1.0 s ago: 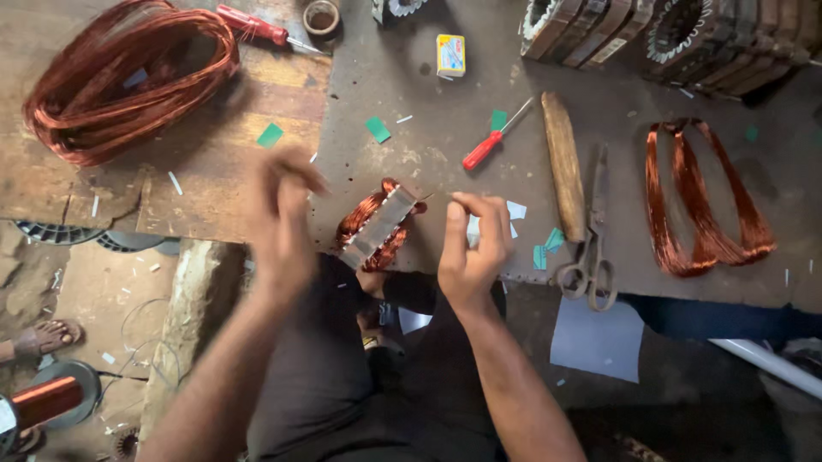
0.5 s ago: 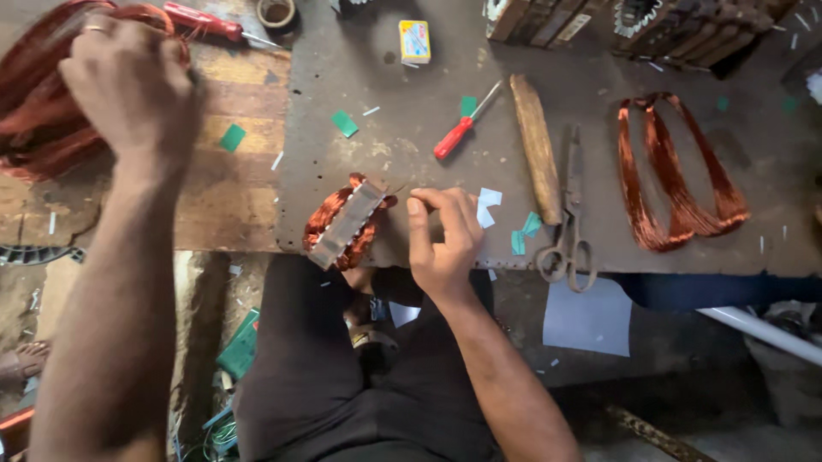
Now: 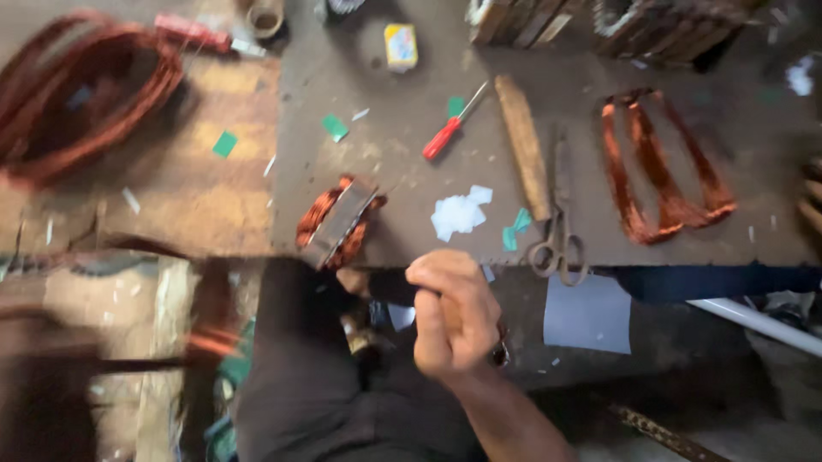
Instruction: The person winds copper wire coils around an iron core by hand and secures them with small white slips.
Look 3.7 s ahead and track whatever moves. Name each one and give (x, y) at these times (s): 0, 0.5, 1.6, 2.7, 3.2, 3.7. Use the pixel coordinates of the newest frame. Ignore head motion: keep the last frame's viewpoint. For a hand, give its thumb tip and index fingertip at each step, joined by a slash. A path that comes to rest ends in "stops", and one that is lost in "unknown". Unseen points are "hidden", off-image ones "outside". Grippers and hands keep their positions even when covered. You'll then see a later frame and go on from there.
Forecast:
small copper wire coil: (161, 308) (383, 352) (401, 334) (394, 333) (377, 330) (471, 303)
left hand: (123, 307)/(128, 297) (368, 392)/(364, 366) (313, 323)/(322, 352) (337, 308)/(348, 339) (338, 291)/(354, 323) (262, 155)/(273, 165)
right hand: (426, 283)/(421, 271) (421, 356)/(412, 347) (491, 357)/(476, 382) (449, 334)/(450, 313) (383, 370)/(386, 351) (462, 331)/(469, 326)

